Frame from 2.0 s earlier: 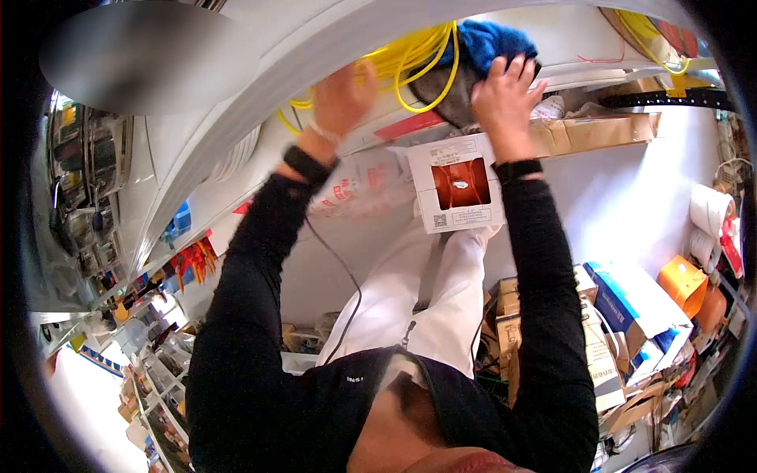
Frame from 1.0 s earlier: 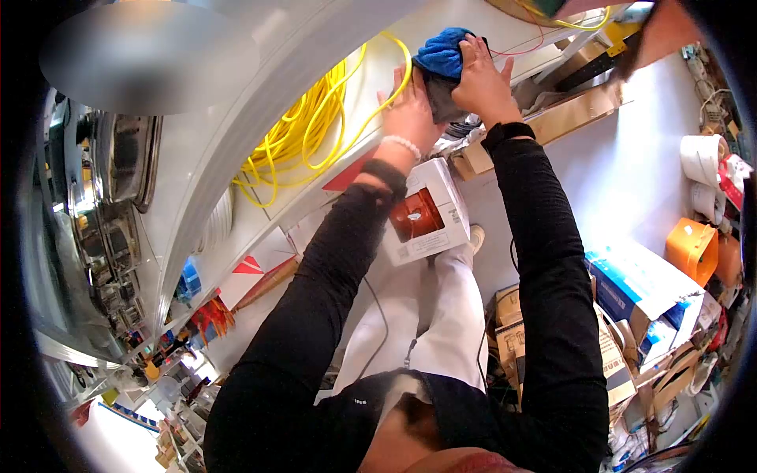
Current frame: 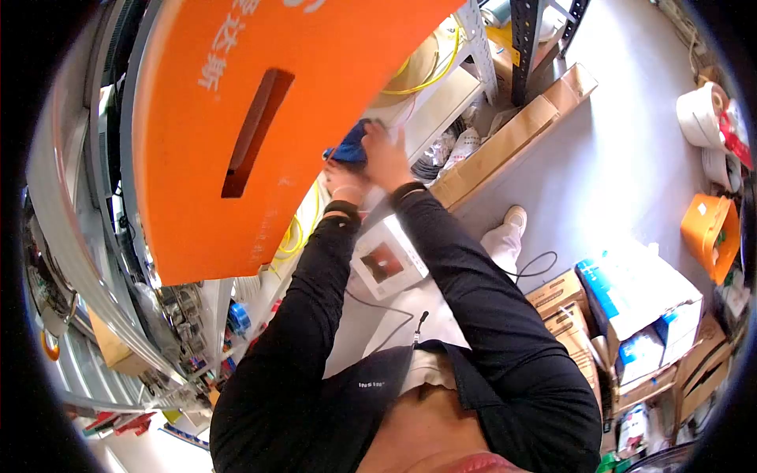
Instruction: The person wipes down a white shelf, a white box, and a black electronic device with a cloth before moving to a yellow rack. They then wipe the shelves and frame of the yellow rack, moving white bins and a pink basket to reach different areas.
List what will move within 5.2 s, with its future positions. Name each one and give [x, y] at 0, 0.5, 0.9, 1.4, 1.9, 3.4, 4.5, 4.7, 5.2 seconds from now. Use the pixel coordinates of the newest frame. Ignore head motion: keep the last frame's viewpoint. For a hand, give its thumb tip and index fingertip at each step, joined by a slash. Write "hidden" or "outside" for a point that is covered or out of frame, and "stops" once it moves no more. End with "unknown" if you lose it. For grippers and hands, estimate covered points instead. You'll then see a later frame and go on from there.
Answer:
blue and grey cloth: [350, 147] [414, 150] [430, 217] [133, 333] [81, 240] [131, 176] [309, 29] [324, 47] [145, 242]
left hand: [381, 169]/[364, 141] [398, 164]/[388, 147] [341, 271]/[337, 236] [124, 320]/[104, 298] [131, 317]/[107, 301] [186, 237]/[128, 217] [314, 159]/[315, 99] [314, 163]/[324, 112] [188, 298]/[142, 265]
right hand: [369, 157]/[367, 137] [426, 168]/[429, 139] [513, 150]/[528, 138] unknown

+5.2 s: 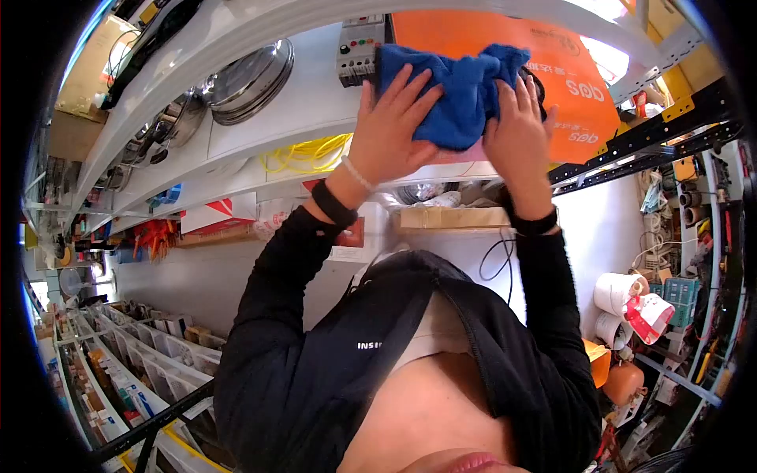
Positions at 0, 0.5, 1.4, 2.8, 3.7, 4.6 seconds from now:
blue and grey cloth: [459, 95] [473, 31] [522, 40] [340, 81] [301, 121] [280, 116]
left hand: [441, 144]/[440, 94] [422, 19]/[429, 10] [479, 39]/[490, 19] [336, 70]/[331, 47] [319, 129]/[306, 104] [287, 149]/[276, 112]
right hand: [496, 112]/[505, 80] [483, 27]/[497, 13] [553, 58]/[574, 71] [374, 218]/[361, 193] [298, 138]/[299, 108] [295, 134]/[294, 107]

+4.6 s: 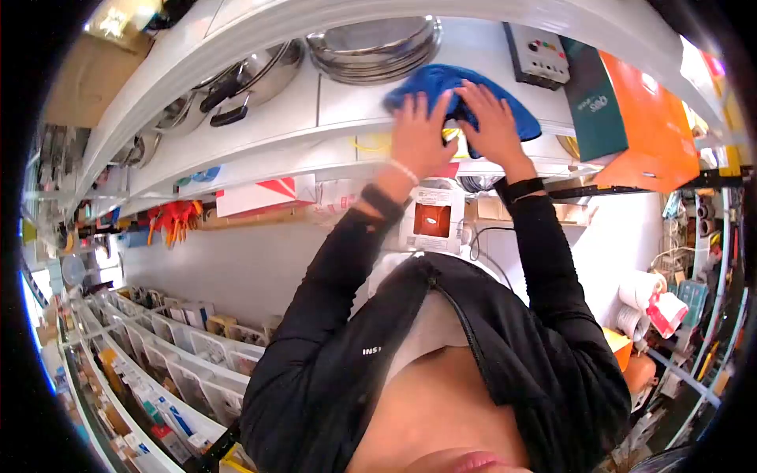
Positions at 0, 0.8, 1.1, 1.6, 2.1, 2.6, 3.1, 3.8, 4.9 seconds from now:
blue and grey cloth: [455, 95] [545, 119] [528, 98] [527, 102] [527, 105] [526, 109] [514, 105] hidden [490, 97]
grey and black electronic device: [538, 54] [533, 48] [483, 46] [428, 126] [407, 165] [389, 161] [359, 153] [361, 165] [452, 46]
left hand: [465, 137]/[457, 90] [548, 58]/[523, 19] [475, 28]/[466, 19] [387, 134]/[387, 125] [353, 187]/[362, 168] [310, 184]/[346, 171] [290, 184]/[324, 169] [309, 200]/[325, 185] [426, 10]/[434, 10]
right hand: [468, 120]/[470, 89] [495, 112]/[508, 89] [520, 105]/[539, 90] [494, 26]/[517, 15] [505, 23]/[515, 16] [535, 112]/[539, 97] [534, 89]/[543, 56] [489, 30]/[498, 18] [481, 125]/[478, 98]

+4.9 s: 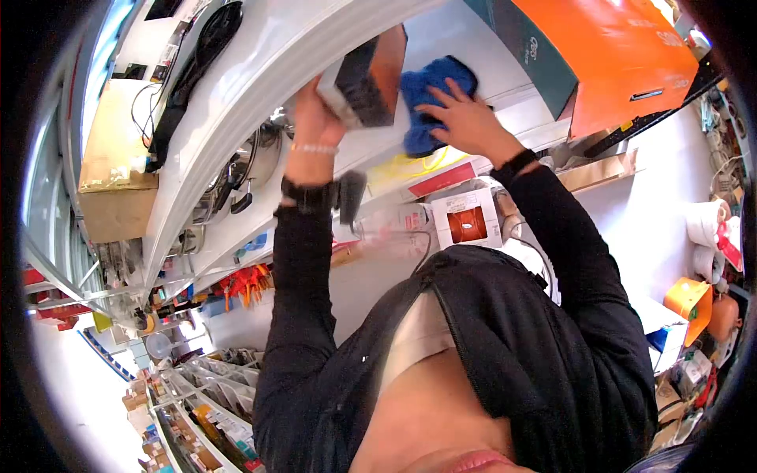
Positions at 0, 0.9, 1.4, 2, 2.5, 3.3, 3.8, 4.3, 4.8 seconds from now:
blue and grey cloth: [433, 99] [494, 165] [454, 91] [356, 175] [381, 284] [523, 421] outside [318, 458] [322, 439]
grey and black electronic device: [364, 78] [469, 30] [458, 28] [458, 28] [458, 28] [458, 28] [458, 28] hidden hidden
left hand: [317, 67]/[331, 57] [452, 16]/[435, 4] [426, 126]/[401, 100] [318, 200]/[314, 185] [381, 304]/[350, 323] [526, 425]/[516, 437] [510, 456]/[499, 462] [366, 454]/[361, 455] [353, 442]/[346, 438]
right hand: [437, 130]/[423, 106] [519, 183]/[511, 153] [467, 103]/[457, 70] [370, 179]/[358, 156] [352, 268]/[351, 279] [515, 418]/[505, 423] outside outside [282, 437]/[275, 435]

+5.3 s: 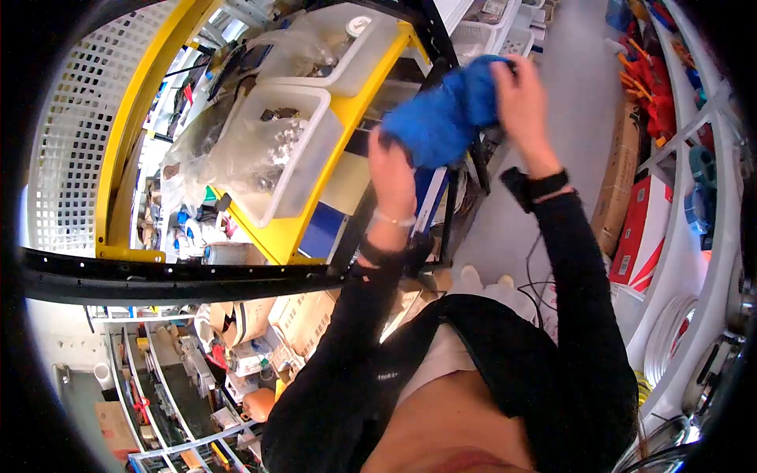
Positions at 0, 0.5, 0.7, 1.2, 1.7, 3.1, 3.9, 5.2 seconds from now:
blue and grey cloth: [444, 114] [427, 86] [418, 104] [430, 74] [464, 62] outside [449, 41] [456, 202]
left hand: [400, 133]/[392, 119] [420, 129]/[403, 110] [430, 136]/[401, 114] [423, 94]/[404, 77] [454, 98]/[445, 86] [402, 167]/[402, 156] [374, 226]/[378, 217] [391, 217]/[366, 182]
right hand: [496, 64]/[502, 59] [418, 83]/[425, 69] [417, 74]/[422, 69] [442, 75]/[445, 58] [475, 51]/[475, 45] outside [456, 49]/[456, 27] [456, 202]/[451, 179]

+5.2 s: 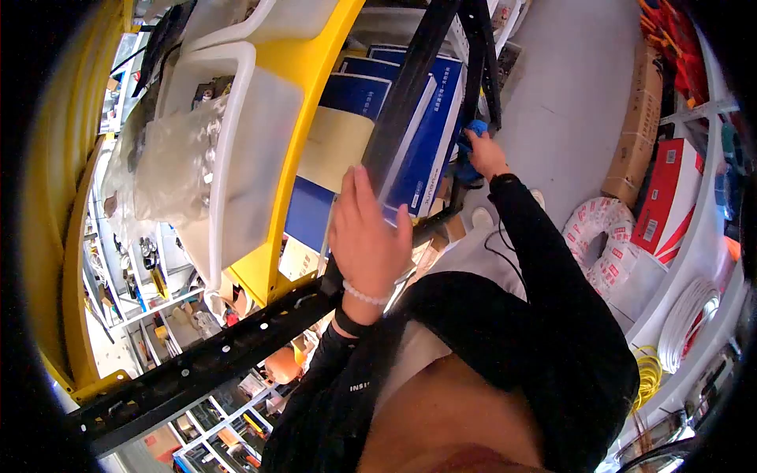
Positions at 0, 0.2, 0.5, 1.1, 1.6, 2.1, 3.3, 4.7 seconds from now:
blue and grey cloth: [472, 151] [473, 67] [469, 123] [518, 63] [493, 78] [498, 112] outside [313, 258]
left hand: [399, 209]/[356, 167] [399, 209]/[359, 166] [399, 207]/[360, 166] [412, 174]/[381, 124] [392, 144]/[359, 119] [391, 144]/[355, 123] [433, 26]/[396, 14] [358, 295]/[341, 277]
right hand: [472, 152]/[465, 123] [471, 75]/[477, 42] [475, 127]/[476, 104] [524, 52]/[544, 37] [486, 89]/[503, 72] [482, 115]/[483, 112] outside [353, 263]/[335, 252]

